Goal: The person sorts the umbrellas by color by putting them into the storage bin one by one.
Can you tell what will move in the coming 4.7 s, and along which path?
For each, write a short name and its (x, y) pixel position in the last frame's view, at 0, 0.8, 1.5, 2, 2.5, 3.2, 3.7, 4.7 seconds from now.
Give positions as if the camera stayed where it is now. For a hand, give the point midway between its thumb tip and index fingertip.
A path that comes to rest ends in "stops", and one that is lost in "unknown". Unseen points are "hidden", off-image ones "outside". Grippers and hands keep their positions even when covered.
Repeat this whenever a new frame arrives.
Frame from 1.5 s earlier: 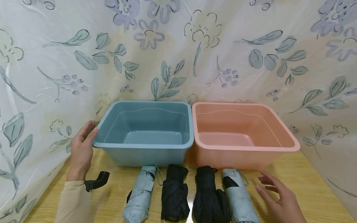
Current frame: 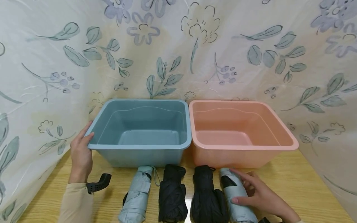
light blue folded umbrella: (237, 197) (236, 199) (241, 194) (240, 192) (208, 174) (144, 117) (122, 117) (115, 131)
right hand: (234, 182) (228, 188) (235, 183) (237, 184) (202, 164) (135, 105) (115, 107) (111, 123)

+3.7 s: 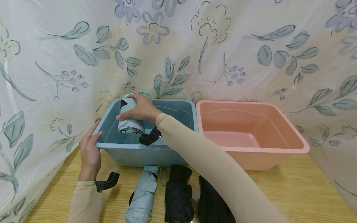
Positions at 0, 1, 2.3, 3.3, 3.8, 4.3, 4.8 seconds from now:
light blue folded umbrella: (130, 116) (122, 130) (123, 134) (127, 135) stops
right hand: (123, 106) (118, 122) (118, 126) (115, 118) (131, 121) (171, 145) (207, 166)

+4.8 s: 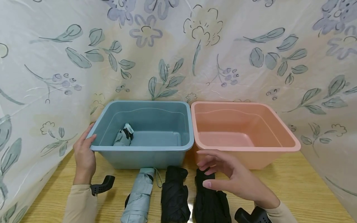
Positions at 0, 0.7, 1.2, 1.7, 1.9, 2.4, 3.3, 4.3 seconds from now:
black folded umbrella: (210, 199) (210, 199) (208, 198) (208, 198) (208, 197) (212, 196) (213, 193) (218, 192)
right hand: (203, 167) (211, 183) (205, 189) (203, 191) (203, 191) (209, 188) (211, 181) (216, 180)

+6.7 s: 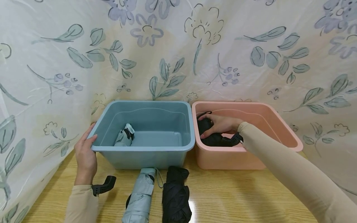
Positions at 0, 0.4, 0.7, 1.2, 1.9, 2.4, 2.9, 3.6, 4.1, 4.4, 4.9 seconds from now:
right hand: (200, 129) (200, 131) (200, 130) (200, 125) (202, 118) (205, 125) (205, 148) (188, 178) (177, 183) (172, 185) (169, 183)

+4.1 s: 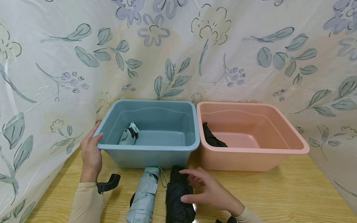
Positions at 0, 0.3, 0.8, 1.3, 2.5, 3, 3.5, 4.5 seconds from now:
black folded umbrella: (180, 195) (180, 195) (179, 196) (179, 195) (179, 195) (181, 195) (184, 192) (218, 160)
right hand: (183, 185) (177, 186) (174, 184) (172, 186) (172, 187) (176, 185) (179, 194) (212, 155)

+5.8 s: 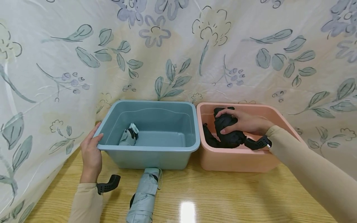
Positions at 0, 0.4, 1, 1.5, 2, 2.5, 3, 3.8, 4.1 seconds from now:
black folded umbrella: (228, 129) (226, 130) (228, 133) (230, 136) (229, 137) stops
right hand: (220, 125) (217, 128) (217, 132) (220, 138) (220, 136) (221, 131) (222, 122) (222, 125) (215, 140)

